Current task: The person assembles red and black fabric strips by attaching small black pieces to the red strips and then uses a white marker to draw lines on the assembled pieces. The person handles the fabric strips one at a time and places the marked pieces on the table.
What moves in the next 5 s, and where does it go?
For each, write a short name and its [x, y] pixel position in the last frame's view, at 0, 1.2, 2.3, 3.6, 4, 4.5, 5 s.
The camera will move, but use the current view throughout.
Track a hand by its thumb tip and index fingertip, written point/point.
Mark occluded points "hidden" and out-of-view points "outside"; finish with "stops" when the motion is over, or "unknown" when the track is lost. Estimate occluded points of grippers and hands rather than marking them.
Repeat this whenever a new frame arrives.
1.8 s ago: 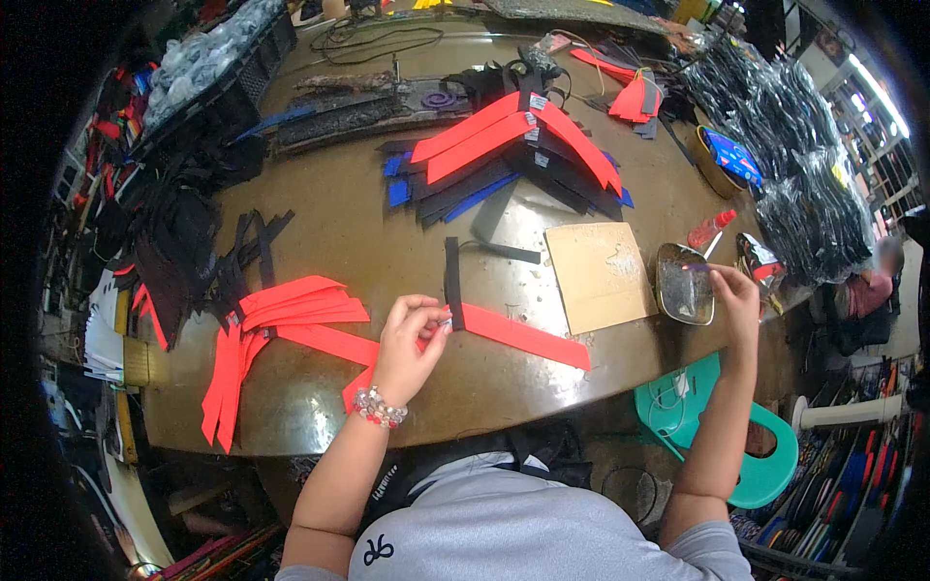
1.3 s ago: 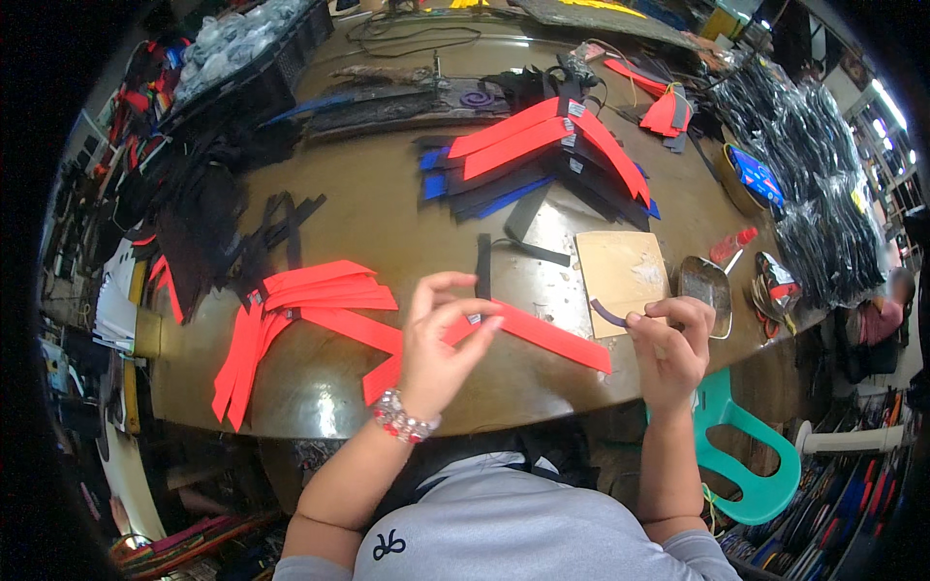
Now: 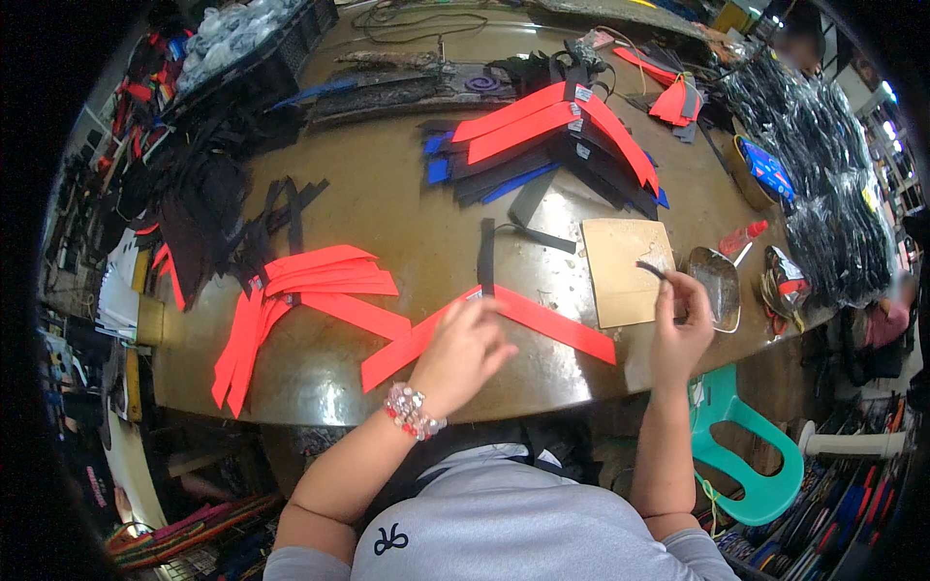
small dark applicator strip: [652, 270] [512, 305] hidden [539, 287] [541, 303] [595, 283] [529, 305]
red V-shaped strap with black strip: [487, 293] [489, 295] [520, 97] stops
red V-shaped strap with black strip: [263, 277] [263, 277] [268, 278] [506, 300] stops
left hand: [511, 353]/[504, 341] [488, 307]/[482, 302] [269, 294]/[256, 282] [494, 300]/[488, 294] [506, 305]/[498, 300] [506, 323]/[506, 315] [498, 326]/[492, 322]
right hand: [666, 286]/[668, 274] [523, 311]/[528, 308] [645, 138]/[649, 138] [556, 289]/[553, 286] [549, 307]/[550, 301] [595, 289]/[594, 287] [547, 304]/[545, 300]

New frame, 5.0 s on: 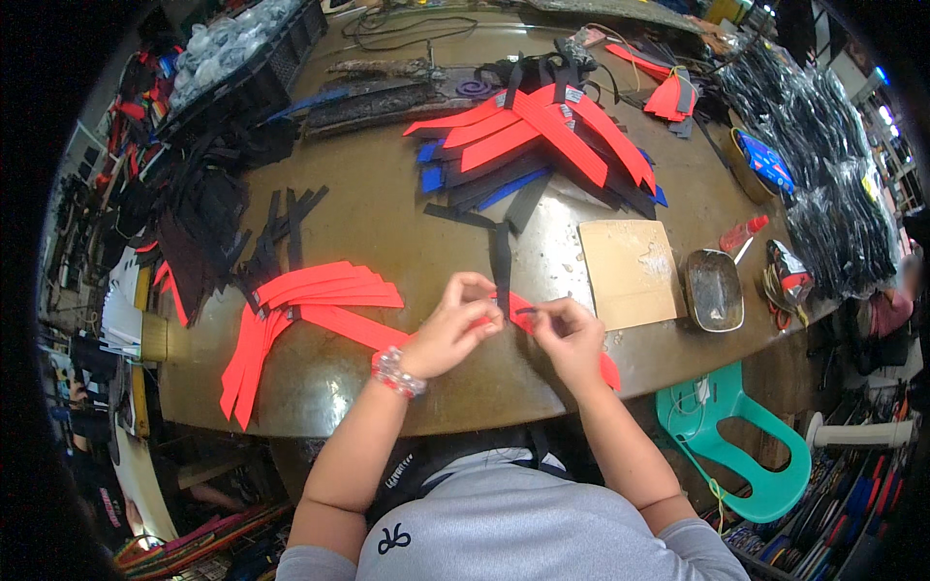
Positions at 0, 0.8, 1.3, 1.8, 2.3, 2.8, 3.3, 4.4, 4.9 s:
small dark applicator strip: [527, 311] [519, 322] [699, 277] [738, 262] [532, 275] [501, 300] [528, 272] hidden [751, 259]
red V-shaped strap with black strip: [503, 304] [503, 305] [500, 304] [521, 258] [486, 288] [486, 293] [489, 291] [503, 81] [536, 86]
red V-shaped strap with black strip: [253, 301] [253, 301] [253, 301] [253, 301] [253, 301] [253, 301] [253, 301] [255, 301] [302, 230]
left hand: [496, 334]/[490, 330] [486, 319]/[484, 312] [495, 342]/[491, 335] [487, 284]/[491, 273] [482, 298]/[479, 276] [472, 307]/[466, 304] [489, 304]/[488, 297] [259, 306]/[249, 287] [291, 246]/[288, 240]
right hand: [546, 309]/[544, 306] [526, 321]/[526, 314] [710, 286]/[707, 275] [750, 267]/[752, 269] [546, 279]/[541, 274] [507, 307]/[508, 300] [543, 273]/[540, 272] [538, 104]/[539, 101] [762, 259]/[759, 253]

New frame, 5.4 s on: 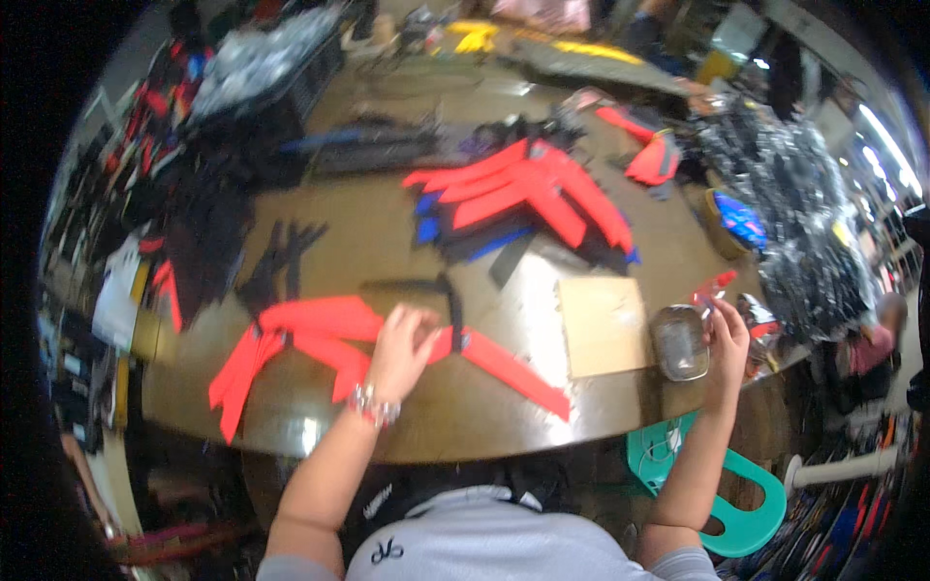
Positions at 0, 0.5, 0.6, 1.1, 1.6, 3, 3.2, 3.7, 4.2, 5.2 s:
small dark applicator strip: [708, 308] [481, 326] [476, 325] [489, 312] [469, 350] [509, 323] [498, 333] [517, 340] [510, 337] [720, 345]
red V-shaped strap with black strip: [456, 340] [457, 339] [457, 337] [453, 337] [457, 336] [477, 340] [478, 344] [479, 345] [478, 347] [530, 149]
red V-shaped strap with black strip: hidden [257, 324] [257, 324] [257, 324] [257, 324] [257, 324] [257, 324] [257, 324] [257, 324] [275, 314]
left hand: [435, 336]/[429, 324] [455, 326]/[445, 325] [452, 323]/[443, 325] [444, 358]/[439, 351] [442, 351]/[435, 347] [483, 336]/[472, 328] [475, 329]/[466, 328] [483, 361]/[478, 352] [467, 346]/[456, 338] [282, 320]/[281, 303]
right hand: [704, 314]/[700, 305] [490, 330]/[488, 322] [488, 330]/[486, 323] [497, 322]/[493, 316] [476, 352]/[475, 343] [527, 332]/[525, 327] [509, 339]/[510, 335] [527, 341]/[524, 339] [520, 346]/[519, 340] [720, 345]/[719, 344]

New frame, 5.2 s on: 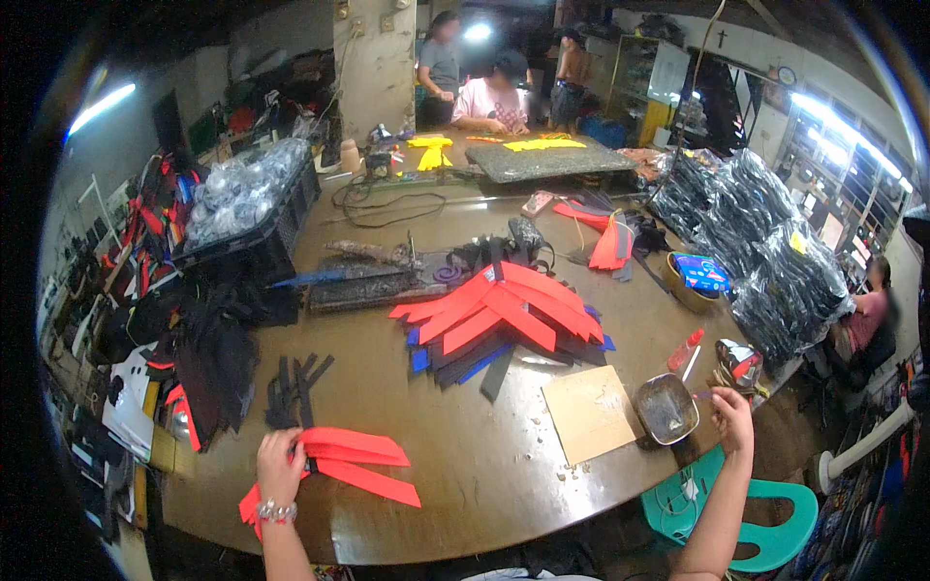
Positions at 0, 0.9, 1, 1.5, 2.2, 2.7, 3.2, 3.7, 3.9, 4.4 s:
small dark applicator strip: [703, 397] [481, 428] [475, 437] [489, 419] [500, 436] [697, 423] [526, 444] [497, 440] [491, 438] [529, 417]
red V-shaped strap with black strip: [295, 442] [464, 453] [465, 452] [463, 452] [455, 447] [458, 454] [478, 451] stops
left hand: [301, 446]/[299, 431] [458, 447]/[451, 446] [455, 445]/[450, 446] [449, 462]/[447, 451] [433, 460]/[429, 456] [480, 464]/[484, 444] [449, 464]/[460, 464] [480, 434]/[473, 433] [472, 427]/[466, 429] [487, 450]/[483, 449]
right hand: [703, 397]/[702, 396] [495, 435]/[493, 429] [487, 439]/[486, 434] [500, 425]/[496, 423] [516, 439]/[513, 432] [706, 426]/[708, 420] [546, 449]/[546, 442] [506, 442]/[507, 439] [501, 444]/[502, 441] [541, 419]/[538, 419]

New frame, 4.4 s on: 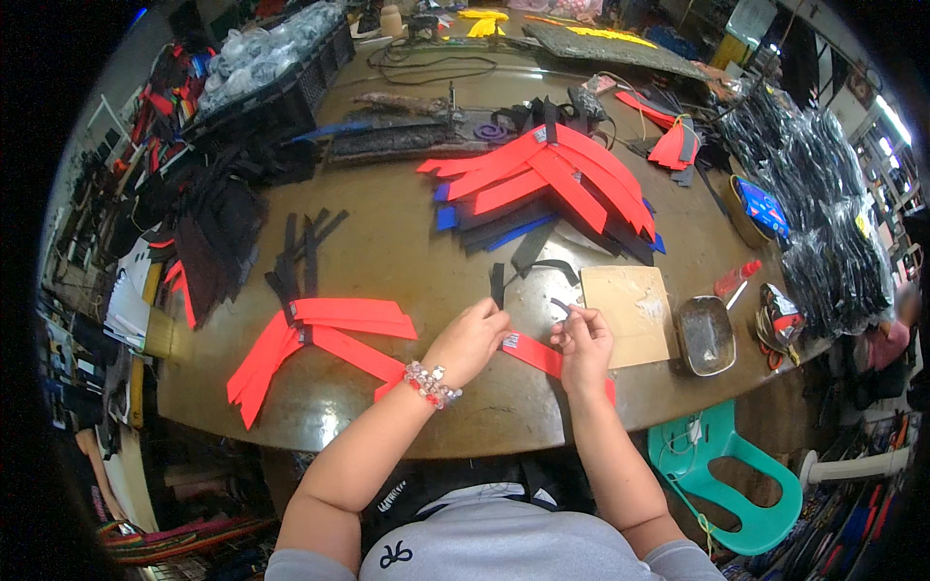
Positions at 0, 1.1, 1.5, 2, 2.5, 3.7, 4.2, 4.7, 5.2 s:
small dark applicator strip: [561, 305] [512, 350] [506, 350] [655, 213] [730, 346] [520, 309] [711, 330] [741, 327] [534, 314]
red V-shaped strap with black strip: [497, 338] [500, 336] [498, 324] [551, 141] stops
red V-shaped strap with black strip: [288, 311] [288, 311] [288, 311] [256, 306] [430, 298] [477, 341] [482, 341] [495, 338] [492, 333]
left hand: [508, 335]/[502, 333] [497, 338]/[491, 329] [477, 331]/[462, 327] [265, 319]/[261, 295] [415, 319]/[431, 298] [466, 351]/[467, 335] [493, 361]/[506, 339] [450, 345]/[460, 349] [501, 322]/[493, 317]
right hand: [574, 310]/[571, 309] [526, 351]/[528, 345] [532, 335]/[529, 332] [673, 218]/[675, 216] [739, 347]/[740, 343] [533, 315]/[528, 311] [718, 332]/[716, 325] [746, 338]/[748, 334] [549, 324]/[543, 309]

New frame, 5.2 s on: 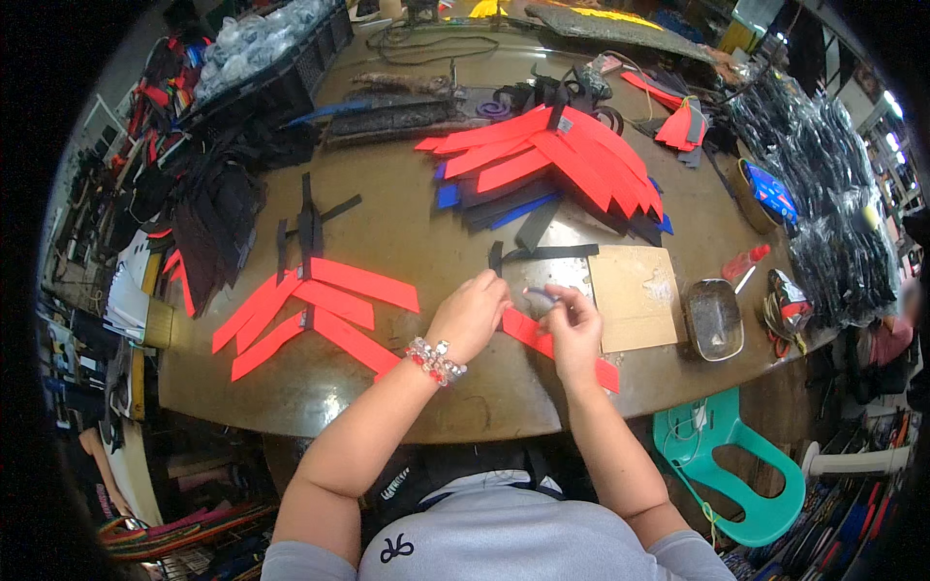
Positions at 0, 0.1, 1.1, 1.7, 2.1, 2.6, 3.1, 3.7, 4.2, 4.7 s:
small dark applicator strip: [539, 295] [527, 305] [534, 314] [527, 306] [555, 317] [658, 333] [722, 344] [551, 280] [549, 287] [538, 282]
red V-shaped strap with black strip: [496, 314] [495, 315] [495, 310] [497, 315] [502, 320] [554, 111] stops
red V-shaped strap with black strip: [305, 269] [305, 269] [305, 269] [305, 269] [305, 269] [300, 268] [451, 245] [501, 316] stops
left hand: [505, 303]/[496, 298] [501, 299]/[491, 296] [499, 326]/[495, 318] [492, 312]/[483, 305] [487, 346]/[463, 319] [296, 287]/[289, 261] [434, 260]/[430, 236] [500, 312]/[492, 305] [501, 311]/[493, 300] [499, 309]/[492, 293]
right hand: [555, 305]/[548, 289] [543, 311]/[539, 296] [546, 321]/[543, 315] [547, 315]/[549, 299] [576, 322]/[569, 321] [592, 131]/[593, 127] [739, 351]/[742, 349] [565, 299]/[562, 284] [554, 304]/[556, 284] [547, 301]/[552, 279]

